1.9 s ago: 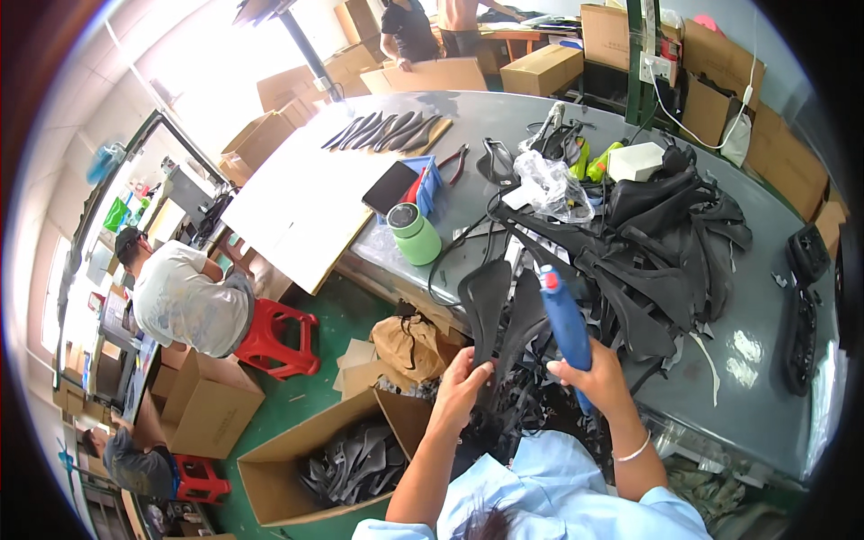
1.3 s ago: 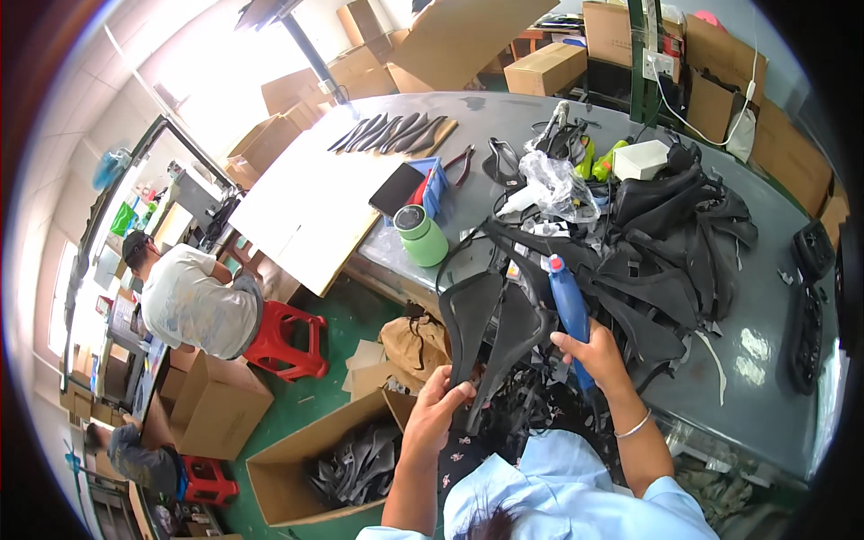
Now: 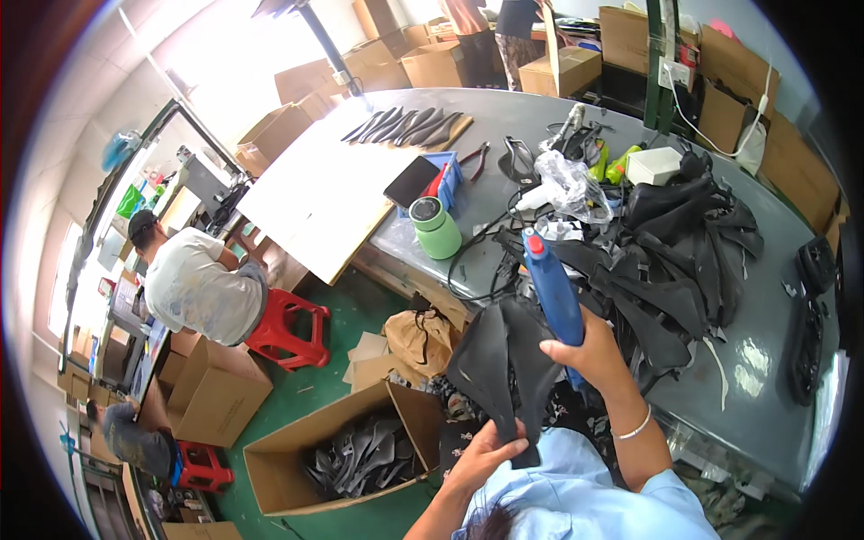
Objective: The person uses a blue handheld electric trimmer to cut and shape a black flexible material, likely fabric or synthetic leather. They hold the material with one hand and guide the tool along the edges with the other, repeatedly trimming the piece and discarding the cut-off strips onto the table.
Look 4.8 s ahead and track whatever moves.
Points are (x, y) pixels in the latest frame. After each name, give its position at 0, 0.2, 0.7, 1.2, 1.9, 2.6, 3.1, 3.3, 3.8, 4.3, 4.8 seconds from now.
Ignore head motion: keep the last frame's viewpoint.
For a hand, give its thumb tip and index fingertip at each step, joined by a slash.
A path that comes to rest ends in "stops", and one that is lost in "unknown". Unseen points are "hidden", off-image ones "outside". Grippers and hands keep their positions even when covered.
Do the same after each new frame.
blue electric trimmer: (556, 297) (551, 319) (511, 396) (498, 424) (558, 327) (510, 409) (503, 425) (513, 420) (508, 425) stops
black forked saddle-shaped piece: (510, 367) (510, 398) (442, 373) (437, 383) (505, 415) (391, 425) (387, 438) (365, 422) (352, 426) (358, 434) (364, 429)
left hand: (523, 442)/(521, 426) (474, 410)/(499, 397) (390, 423)/(434, 367) (425, 454)/(441, 379) (458, 450)/(475, 423) (383, 420)/(412, 376) (385, 425)/(405, 385) (379, 406)/(411, 377) (402, 399)/(408, 378) (410, 403)/(399, 381) (432, 401)/(427, 378)
right hand: (547, 346)/(557, 324) (547, 371)/(553, 339) (511, 442)/(544, 416) (504, 467)/(534, 445) (541, 390)/(556, 364) (513, 456)/(546, 430) (520, 461)/(543, 442) (529, 455)/(550, 438) (529, 456)/(550, 440) (525, 458)/(546, 442) (522, 460)/(543, 443)

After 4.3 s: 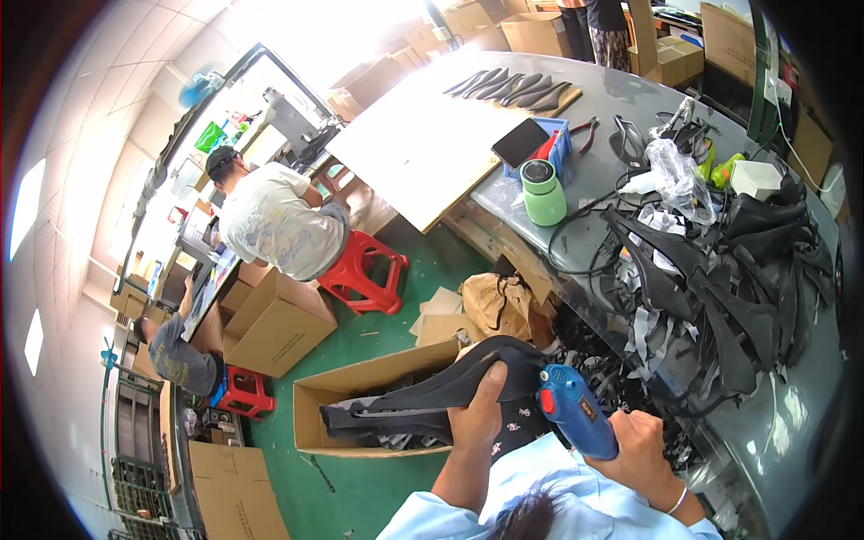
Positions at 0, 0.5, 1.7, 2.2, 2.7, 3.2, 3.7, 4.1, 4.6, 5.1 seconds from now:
blue electric trimmer: (578, 412) (578, 412) (574, 424) (562, 423) (579, 407) (580, 408) (578, 421) (568, 428) (562, 420) (567, 415)
black forked saddle-shaped piece: (435, 393) (442, 389) (491, 389) (485, 361) (461, 403) (450, 405) (422, 366) (428, 368) (456, 366) (484, 368)
left hand: (498, 369)/(490, 344) (520, 372)/(520, 346) (555, 410)/(558, 389) (486, 344)/(488, 313) (504, 360)/(505, 334) (522, 373)/(526, 348) (506, 387)/(516, 370) (520, 397)/(535, 381) (521, 389)/(529, 354) (484, 359)/(463, 335)
right hand: (587, 449)/(612, 437) (584, 451)/(610, 438) (579, 470)/(606, 444) (564, 467)/(595, 444) (589, 443)/(611, 431) (589, 446)/(611, 432) (598, 453)/(615, 439) (589, 461)/(608, 444) (576, 455)/(596, 441) (578, 450)/(599, 437)

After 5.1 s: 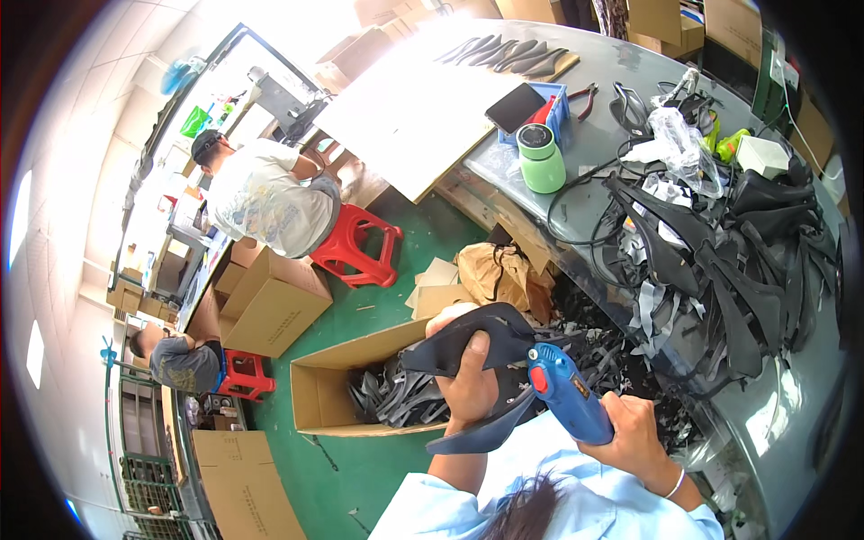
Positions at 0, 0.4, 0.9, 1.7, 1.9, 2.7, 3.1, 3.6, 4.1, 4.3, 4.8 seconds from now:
blue electric trimmer: (571, 396) (573, 392) (573, 392) (601, 344) (629, 323) (646, 307) (590, 377) (593, 384) (588, 391) (587, 392) (574, 396)
black forked saddle-shaped piece: (483, 348) (486, 355) (487, 358) (561, 407) (589, 404) (546, 360) (479, 341) (474, 339) (455, 328) (449, 328) (456, 318)
left hand: (483, 338)/(460, 312) (500, 351)/(477, 320) (510, 359)/(500, 327) (579, 430)/(592, 395) (590, 394)/(577, 378) (554, 370)/(568, 337) (481, 361)/(482, 332) (483, 363)/(497, 329) (470, 351)/(494, 321) (476, 350)/(498, 321) (494, 348)/(492, 324)
right hand: (582, 433)/(604, 420) (582, 433)/(604, 421) (586, 428)/(612, 419) (590, 404)/(615, 378) (611, 391)/(625, 362) (606, 375)/(636, 355) (576, 428)/(619, 408) (590, 426)/(625, 413) (597, 426)/(625, 419) (597, 426)/(624, 419) (583, 431)/(611, 420)

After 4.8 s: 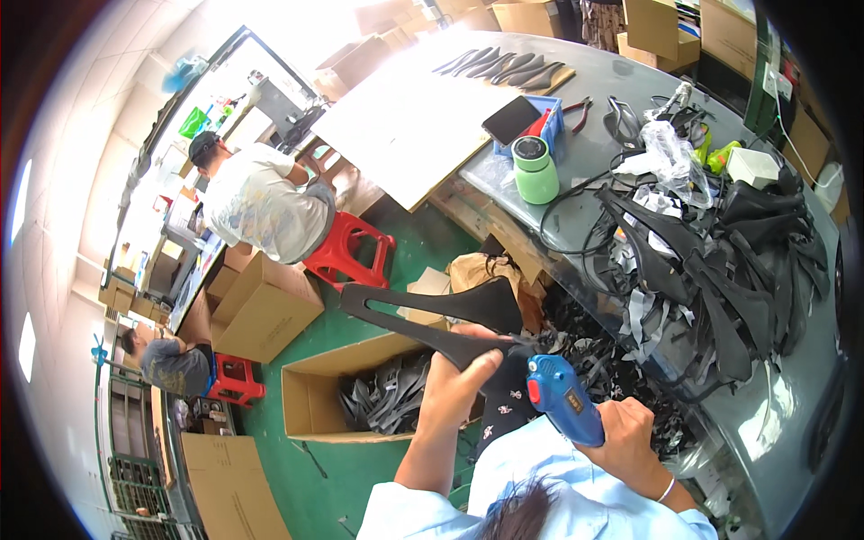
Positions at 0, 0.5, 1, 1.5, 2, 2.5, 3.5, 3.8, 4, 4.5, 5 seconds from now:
blue electric trimmer: (566, 401) (594, 388) (603, 388) (594, 385) (624, 384) (685, 374) (608, 363) (561, 403) (560, 402) (582, 382) (664, 312)
black forked saddle-shaped piece: (450, 324) (390, 392) (416, 390) (416, 390) hidden hidden hidden hidden hidden hidden hidden
black forked saddle-shaped piece: (703, 274) (703, 274) (703, 274) (703, 274) (703, 274) (708, 285) (549, 349) (511, 334) (516, 335) (551, 332) (592, 387)
left hand: (487, 353)/(486, 329) (391, 386)/(399, 383) (463, 416)/(446, 425) (469, 450)/(465, 454) (660, 282)/(654, 282) (642, 269)/(647, 271) (517, 347)/(524, 327) (486, 374)/(489, 345) (501, 379)/(501, 344) (542, 382)/(539, 361) (552, 412)/(566, 413)
right hand: (575, 435)/(602, 424) (587, 430)/(620, 414) (592, 430)/(624, 415) (588, 426)/(620, 410) (604, 419)/(638, 413) (642, 398)/(668, 393) (598, 412)/(630, 395) (572, 434)/(597, 427) (571, 435)/(596, 429) (585, 420)/(615, 404) (625, 374)/(641, 348)

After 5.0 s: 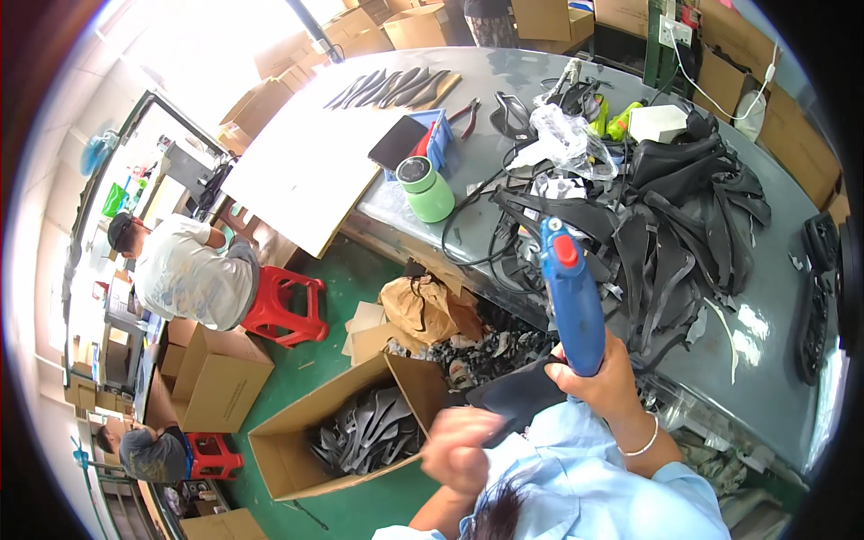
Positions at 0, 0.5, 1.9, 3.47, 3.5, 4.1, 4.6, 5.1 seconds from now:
blue electric trimmer: (575, 301) (525, 367) (505, 407) (495, 425) (495, 425) (496, 388) (511, 399) (508, 410)
black forked saddle-shaped piece: (520, 394) (406, 417) (357, 420) (393, 404) (393, 403) (417, 395) (386, 431) (385, 445)
left hand: (480, 432)/(499, 426) (407, 410)/(429, 365) (399, 401)/(387, 370) (465, 383)/(459, 360) (466, 381)/(461, 359) (482, 433)/(488, 380) (396, 383)/(385, 363) (425, 396)/(417, 369)
right hand: (549, 374)/(561, 343) (522, 425)/(555, 396) (529, 435)/(549, 422) (518, 467)/(536, 439) (517, 468)/(535, 440) (515, 441)/(524, 412) (525, 441)/(551, 419) (532, 440)/(552, 422)

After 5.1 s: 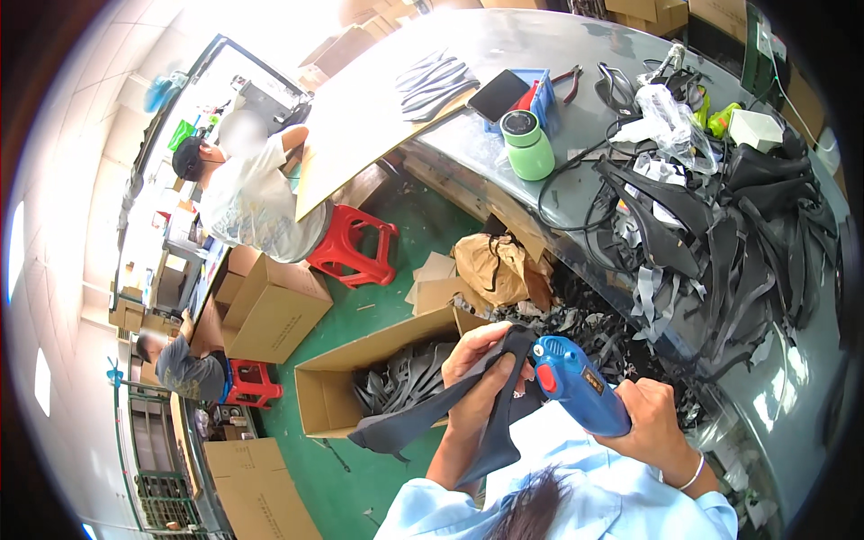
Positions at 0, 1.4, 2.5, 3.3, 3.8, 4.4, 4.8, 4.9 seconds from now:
blue electric trimmer: (582, 387) (556, 407) (562, 387) (558, 398) (589, 345) (621, 328) (585, 380) (585, 379)
black forked saddle-shaped piece: (456, 401) (433, 361) (470, 368) (489, 368) (549, 411) (505, 342) (464, 355) (465, 358)
left hand: (509, 356)/(507, 325) (532, 378)/(544, 345) (484, 365)/(455, 334) (519, 372)/(523, 338) (569, 422)/(590, 371) (516, 355)/(531, 334) (464, 369)/(477, 344) (472, 373)/(483, 347)
right hand: (596, 425)/(621, 410) (580, 437)/(601, 425) (576, 420)/(601, 412) (572, 429)/(598, 419) (583, 403)/(608, 377) (593, 389)/(630, 368) (584, 420)/(615, 404) (586, 419)/(616, 405)

